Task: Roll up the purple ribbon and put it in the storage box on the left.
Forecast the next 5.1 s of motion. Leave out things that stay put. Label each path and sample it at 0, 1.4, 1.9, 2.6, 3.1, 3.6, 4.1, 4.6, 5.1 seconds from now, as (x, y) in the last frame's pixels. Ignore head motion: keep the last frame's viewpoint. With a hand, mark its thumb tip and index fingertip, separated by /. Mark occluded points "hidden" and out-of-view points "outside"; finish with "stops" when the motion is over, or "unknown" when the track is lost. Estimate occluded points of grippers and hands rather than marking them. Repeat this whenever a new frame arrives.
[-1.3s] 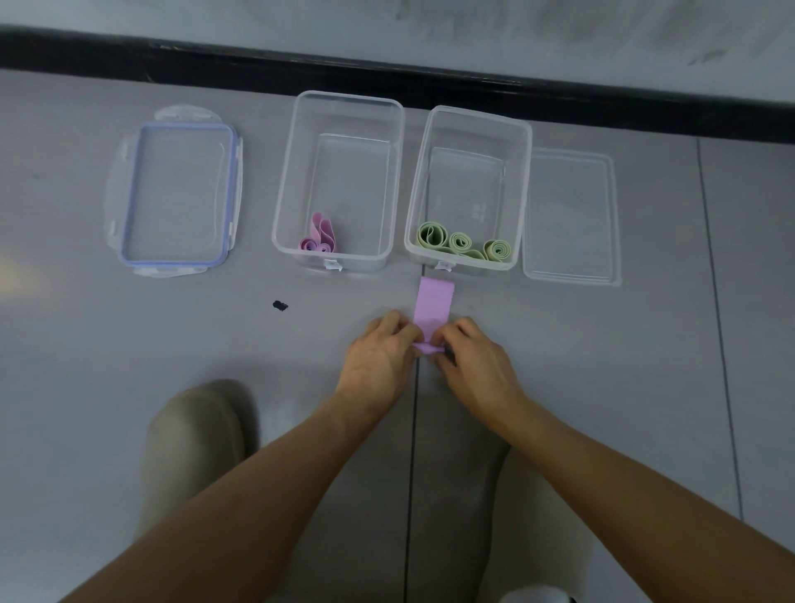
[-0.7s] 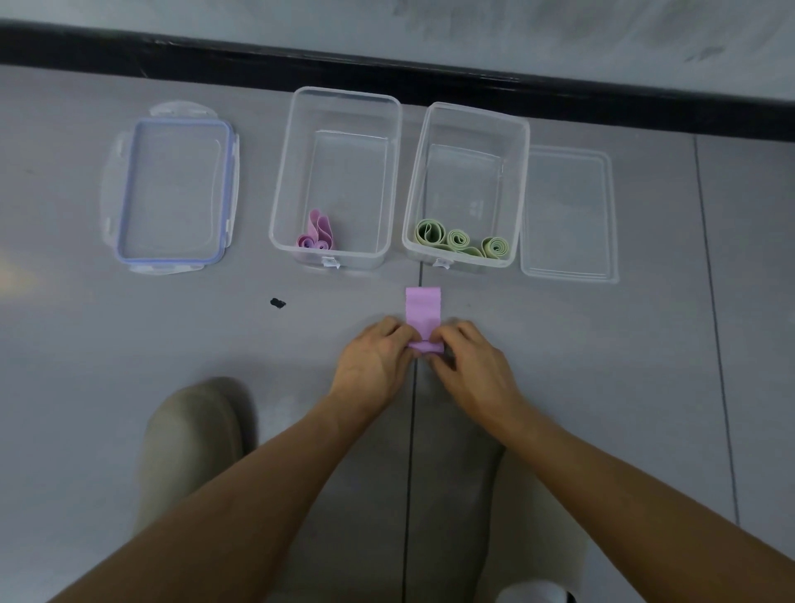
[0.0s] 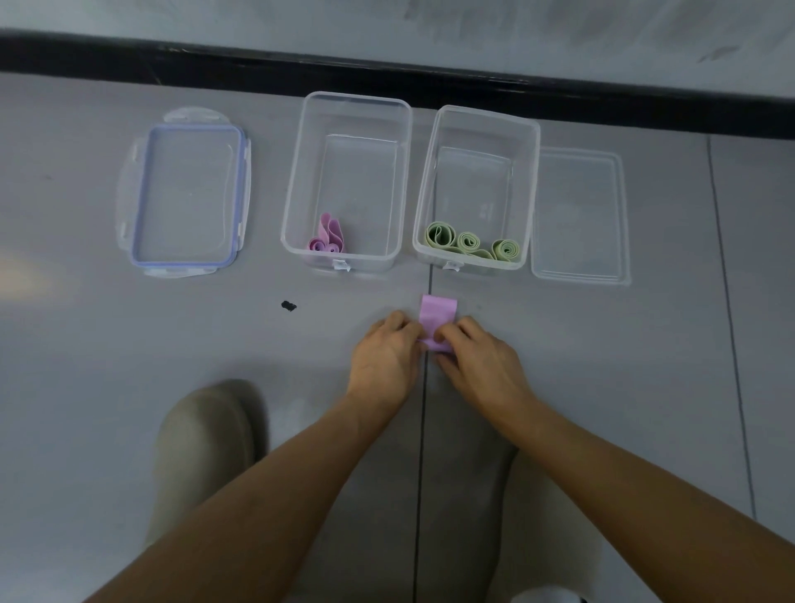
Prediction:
purple ribbon: (437, 324) (436, 327) (438, 321) (418, 290) (363, 124) (361, 230) (345, 243) (343, 250) (349, 255)
left hand: (420, 344)/(419, 341) (421, 333)/(423, 323) (422, 325)/(423, 315) (416, 295)/(412, 280) (358, 151)/(347, 148) (300, 226)/(338, 193) (329, 260)/(334, 241) (330, 258)/(332, 249) (349, 259)/(342, 257)
right hand: (437, 356)/(442, 343) (442, 341)/(435, 321) (440, 324)/(439, 310) (420, 298)/(412, 282) (350, 122)/(364, 123) (358, 233)/(366, 224) (350, 240)/(352, 234) (347, 247)/(353, 249) (366, 248)/(359, 257)

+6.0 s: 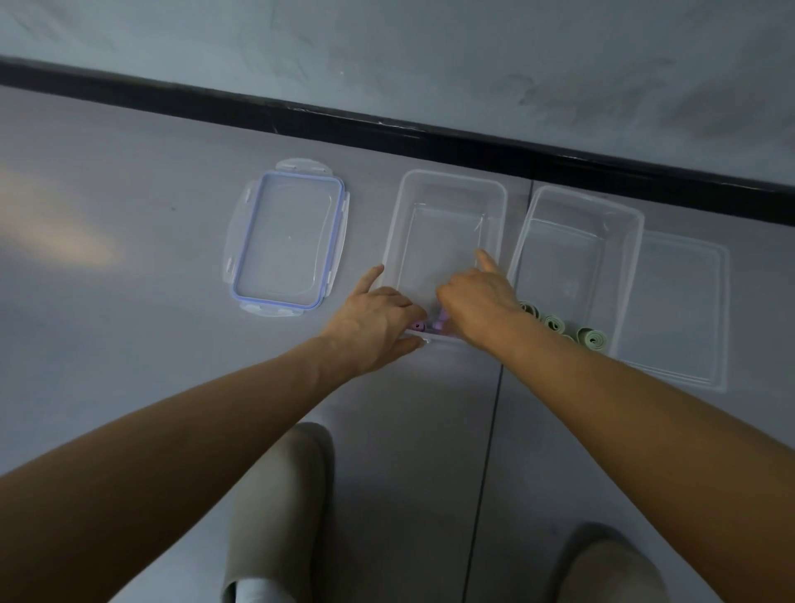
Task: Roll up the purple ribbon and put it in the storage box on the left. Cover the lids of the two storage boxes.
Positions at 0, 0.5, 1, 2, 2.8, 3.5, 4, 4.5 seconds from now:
plain clear lid: (678, 310) (678, 310) (678, 310) (678, 310) (678, 310) (678, 310) (663, 307) (662, 307)
left hand: (421, 338)/(419, 319) (420, 338)/(419, 314) (436, 319)/(427, 320) (414, 316)/(433, 314) (428, 302)/(437, 278) (604, 291)/(614, 240) (600, 357)/(610, 316) (584, 345)/(578, 278)
right hand: (433, 319)/(450, 308) (432, 317)/(451, 319) (443, 315)/(452, 311) (465, 314)/(462, 329) (455, 301)/(440, 273) (701, 322)/(714, 281) (723, 370)/(736, 357) (722, 374)/(722, 357)

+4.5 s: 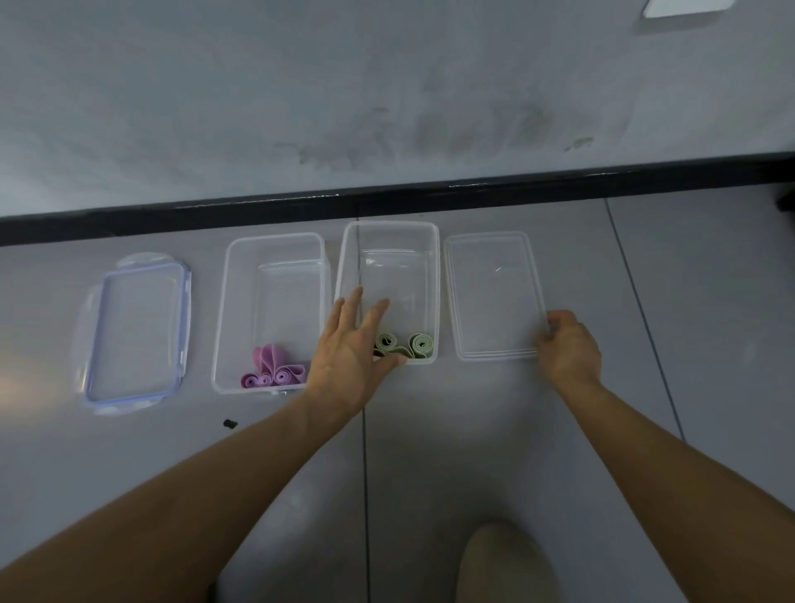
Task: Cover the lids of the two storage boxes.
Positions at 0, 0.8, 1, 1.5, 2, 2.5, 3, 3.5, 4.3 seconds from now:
plain clear lid: (496, 295) (492, 287) (500, 282) (476, 257) (421, 289) (411, 295) (408, 295) (417, 304) (420, 304)
left hand: (403, 352)/(382, 294) (394, 351)/(377, 299) (371, 345)/(382, 304) (390, 307)/(393, 297) (389, 300)/(387, 297) (371, 303)/(359, 289) (362, 304)/(362, 298) (387, 292)/(382, 237) (405, 298)/(391, 261)
right hand: (546, 339)/(546, 324) (527, 318)/(516, 321) (529, 309)/(521, 308) (489, 290)/(477, 283) (390, 356)/(401, 322) (450, 297)/(449, 277) (448, 302)/(448, 272) (447, 290)/(446, 243) (423, 282)/(445, 243)

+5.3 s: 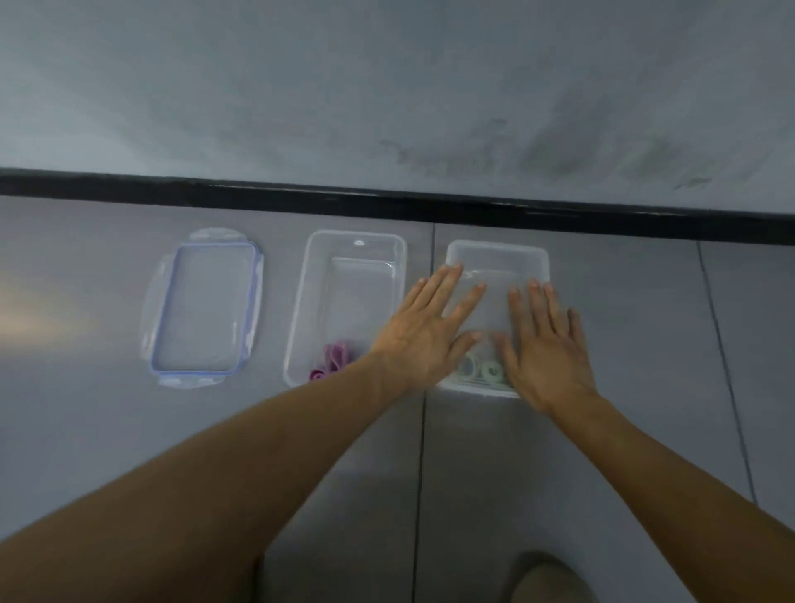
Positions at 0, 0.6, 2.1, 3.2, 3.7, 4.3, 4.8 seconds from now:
blue-rimmed clip lid: (205, 308) (205, 308) (134, 248) (349, 297) (348, 308) stops
left hand: (477, 329)/(477, 279) (207, 336)/(187, 291) (49, 299)/(51, 301) (284, 325)/(277, 284) (282, 338)/(279, 300) (305, 313)/(297, 306) (309, 308)/(294, 291)
right hand: (501, 332)/(521, 290) (223, 295)/(220, 237) (210, 262)/(239, 216) (394, 331)/(409, 290) (390, 341)/(407, 294) (388, 308)/(402, 330) (387, 313)/(390, 317)

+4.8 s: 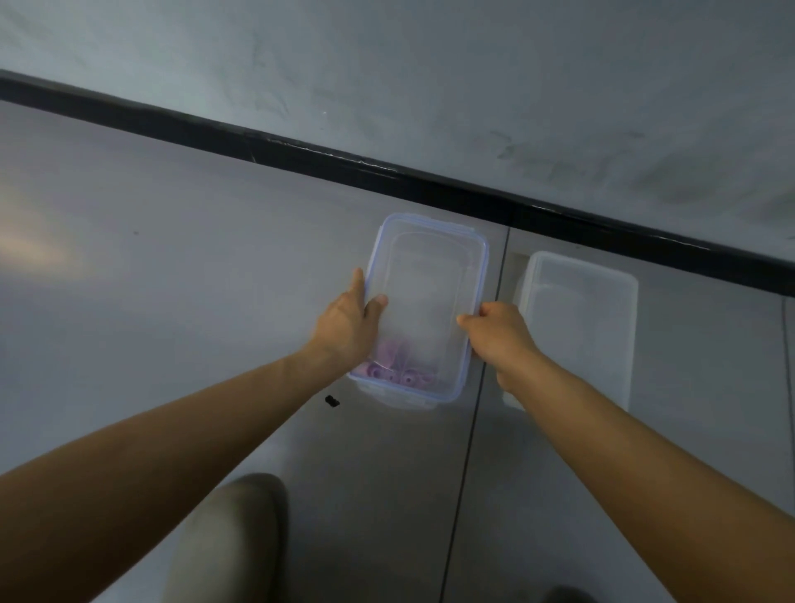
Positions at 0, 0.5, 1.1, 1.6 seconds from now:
left hand: (381, 297)/(363, 275) (404, 401)/(415, 331) (405, 391)/(416, 330) (414, 393)/(405, 312)
right hand: (460, 317)/(459, 321) (431, 236)/(441, 211) (426, 237)/(433, 238) (533, 253)/(554, 215)

